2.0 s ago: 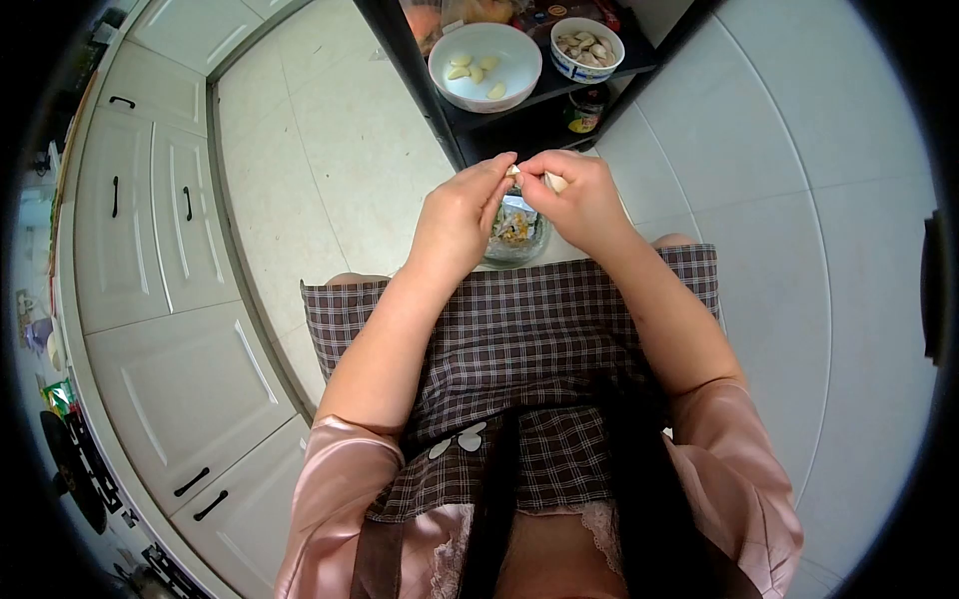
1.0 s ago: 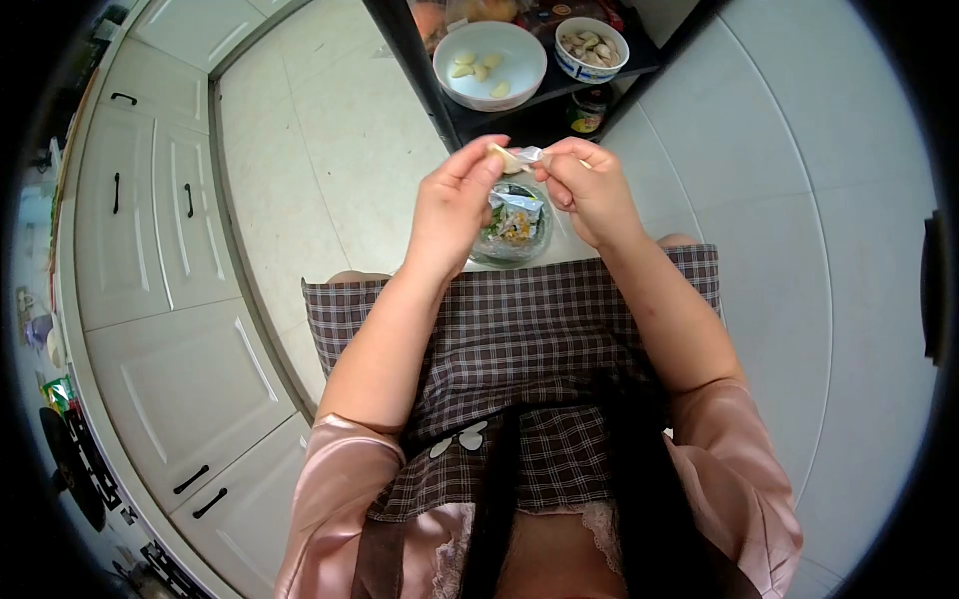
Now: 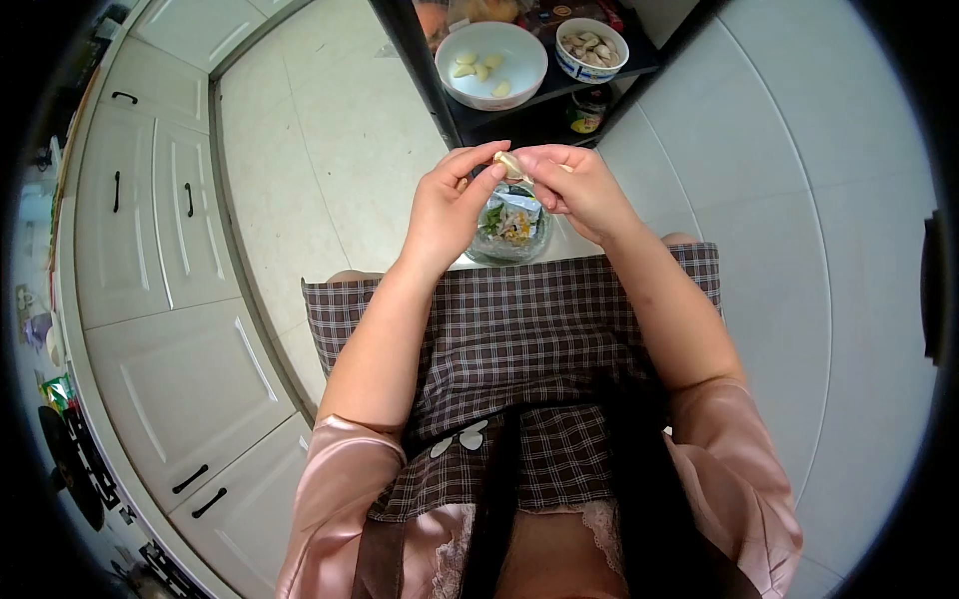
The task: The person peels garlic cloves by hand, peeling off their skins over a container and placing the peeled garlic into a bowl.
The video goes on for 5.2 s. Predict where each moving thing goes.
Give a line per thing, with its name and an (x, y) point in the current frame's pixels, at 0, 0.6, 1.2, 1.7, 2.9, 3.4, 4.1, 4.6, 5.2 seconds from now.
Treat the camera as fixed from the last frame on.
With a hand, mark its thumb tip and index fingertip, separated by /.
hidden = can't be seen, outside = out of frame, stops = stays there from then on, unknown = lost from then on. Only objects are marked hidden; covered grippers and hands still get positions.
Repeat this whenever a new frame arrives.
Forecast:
large garlic clove: (509, 163) (517, 163) (506, 168) (535, 136) (527, 165) (522, 189) (524, 183) (522, 179) (525, 172)
handful of unpeeled garlic cloves: (553, 181) (559, 172) (546, 180) (572, 161) (566, 171) (557, 187) (559, 181) (560, 182) (565, 173)
left hand: (501, 166)/(502, 144) (502, 170)/(500, 157) (493, 171)/(490, 172) (488, 171)/(485, 170) (508, 177)/(508, 163) (511, 202)/(511, 193) (506, 190)/(514, 187) (496, 182)/(508, 177) (507, 187)/(506, 180)
right hand: (526, 161)/(510, 164) (517, 177)/(508, 155) (506, 185)/(502, 162) (539, 146)/(520, 133) (527, 180)/(520, 154) (525, 205)/(521, 183) (518, 202)/(521, 178) (522, 195)/(517, 171) (526, 182)/(525, 167)

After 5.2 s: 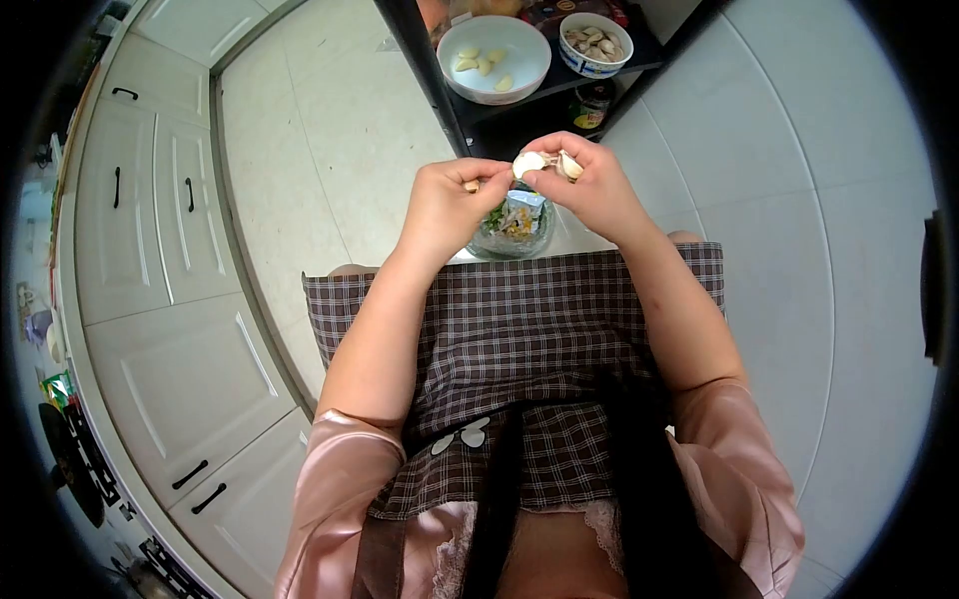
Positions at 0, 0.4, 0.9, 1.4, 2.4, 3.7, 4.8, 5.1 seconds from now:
large garlic clove: (527, 165) (524, 171) (526, 171) (525, 166) (528, 159) (529, 90) (502, 64) (502, 64)
handful of unpeeled garlic cloves: (568, 166) (560, 172) (565, 168) (570, 164) (563, 165) (570, 108) (561, 163) hidden
left hand: (510, 180)/(509, 173) (508, 187)/(502, 190) (477, 164)/(475, 165) (507, 165)/(508, 161) (477, 145)/(481, 151) (495, 161)/(505, 161) (502, 162)/(504, 154) (502, 167)/(506, 166)
right hand: (529, 174)/(527, 160) (520, 184)/(517, 166) (532, 177)/(519, 166) (528, 166)/(527, 166) (536, 178)/(516, 143) (538, 97)/(525, 85) (522, 157)/(516, 139) (528, 166)/(517, 143)

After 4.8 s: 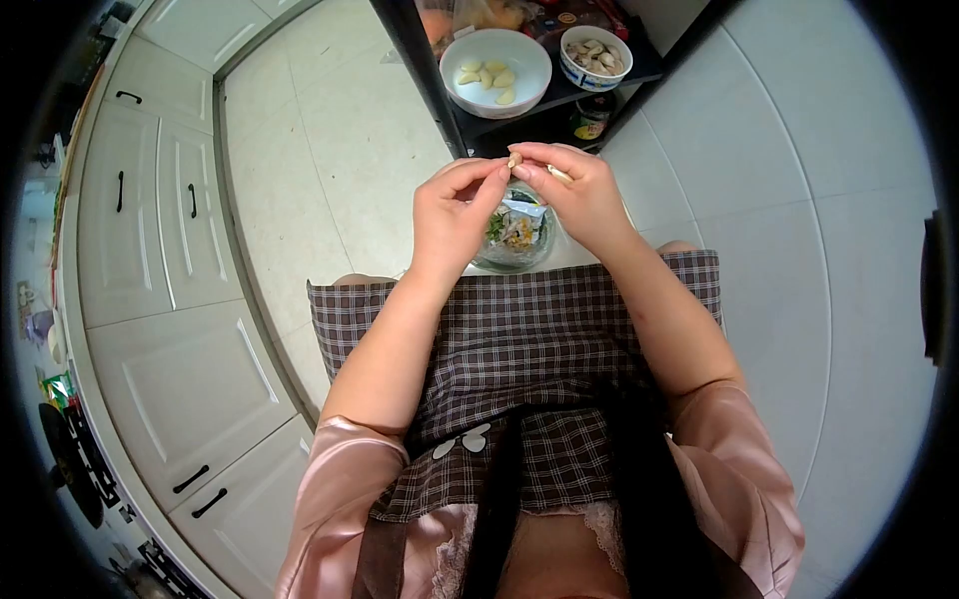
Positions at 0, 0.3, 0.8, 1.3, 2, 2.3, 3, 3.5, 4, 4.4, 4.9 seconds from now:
slender garlic clove: (514, 160) (515, 169) (508, 181) (530, 154) (516, 176) (511, 178) (525, 167) (526, 176) (521, 173) (518, 184) (523, 166)
left hand: (504, 174)/(506, 166) (504, 179)/(507, 178) (496, 183)/(502, 185) (497, 175)/(503, 179) (510, 180)/(509, 173) (506, 179)/(503, 175) (507, 185)/(504, 177) (507, 179)/(510, 181) (505, 180)/(500, 178) (488, 167)/(483, 166) (516, 184)/(513, 174)
right hand: (523, 169)/(517, 151) (528, 178)/(518, 156) (521, 189)/(514, 168) (532, 160)/(516, 151) (522, 183)/(518, 171) (518, 190)/(515, 176) (527, 174)/(524, 162) (528, 184)/(524, 172) (519, 182)/(512, 173) (517, 195)/(514, 186) (534, 163)/(519, 161)

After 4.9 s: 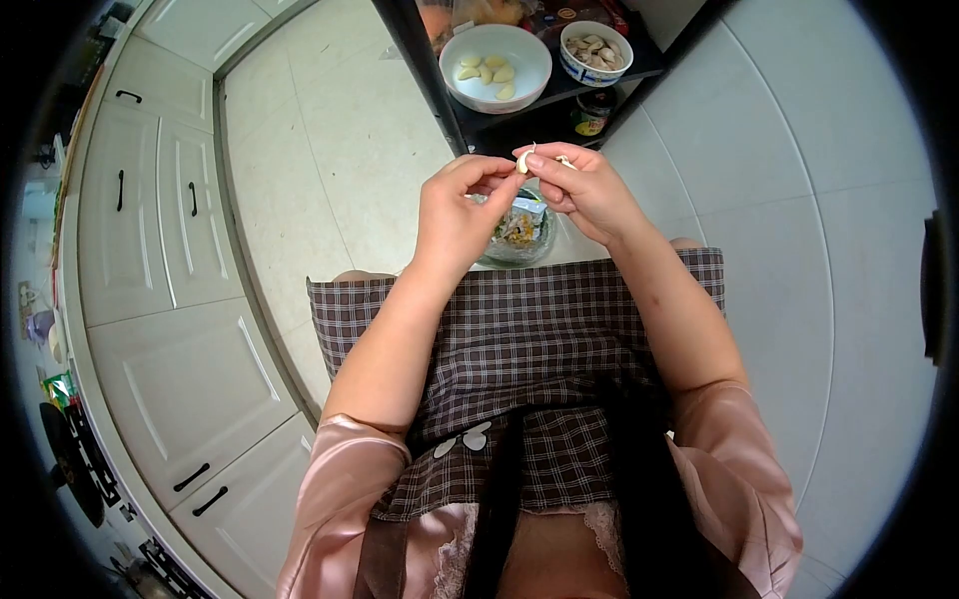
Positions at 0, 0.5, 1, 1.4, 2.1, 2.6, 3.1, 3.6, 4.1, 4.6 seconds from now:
handful of unpeeled garlic cloves: (566, 162) (567, 169) (560, 173) (563, 169) (559, 174) (564, 170) (563, 170) (563, 173) (558, 178) (557, 180)
left hand: (516, 178)/(513, 168) (511, 185)/(509, 180) (491, 173)/(487, 169) (509, 178)/(506, 168) (495, 176)/(497, 176) (506, 177)/(506, 173) (498, 177)/(505, 179) (502, 178)/(506, 178) (490, 161)/(494, 164) (510, 174)/(508, 171)
right hand: (534, 158)/(519, 156) (526, 171)/(518, 162) (519, 179)/(520, 170) (521, 174)/(521, 163) (519, 187)/(516, 175) stops

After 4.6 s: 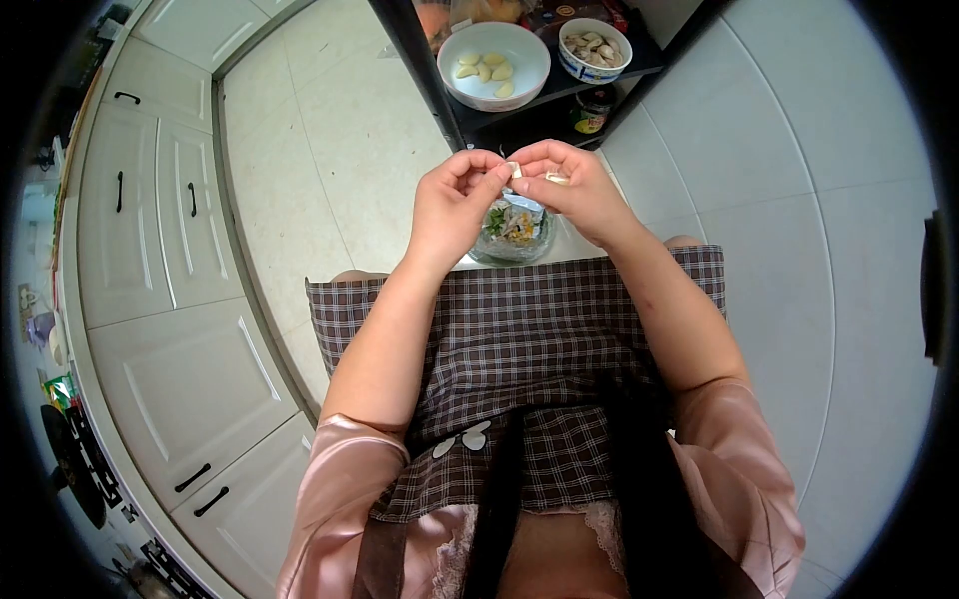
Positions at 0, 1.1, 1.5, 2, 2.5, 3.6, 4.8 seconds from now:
handful of unpeeled garlic cloves: (556, 178) (563, 156) (560, 165) (558, 168) (557, 171) (570, 166) (565, 171)
right hand: (517, 182)/(513, 165) (535, 159)/(525, 145) (528, 169)/(515, 151) (531, 162)/(517, 154) (521, 172)/(512, 165) (529, 164)/(519, 159) (528, 171)/(516, 166)

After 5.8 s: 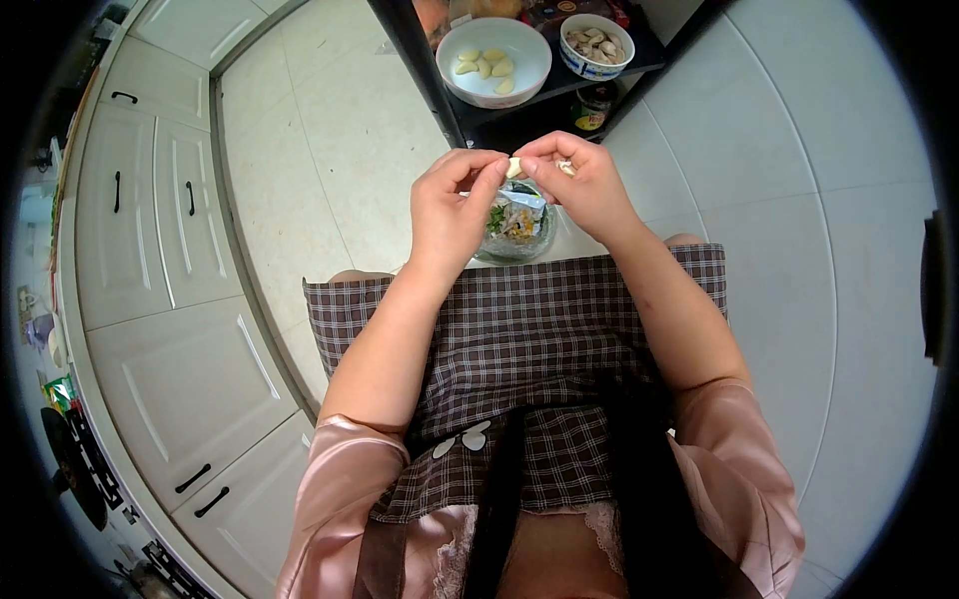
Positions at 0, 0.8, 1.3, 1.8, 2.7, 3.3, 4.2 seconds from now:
slender garlic clove: (514, 166) (516, 90) stops
small garlic clove: hidden (547, 150) (512, 148) (512, 154) (507, 164) (522, 152) (514, 164)
left hand: (504, 170)/(502, 164) (515, 190)/(508, 181) (506, 166)/(504, 151) (503, 164)/(498, 152) (498, 180)/(502, 181) (496, 168)/(501, 172) (506, 168)/(511, 166)
right hand: (527, 165)/(520, 162) (552, 137)/(525, 115) (533, 147)/(509, 121) (522, 167)/(519, 151) (518, 190)/(522, 182) (530, 157)/(520, 149) (522, 170)/(519, 161)

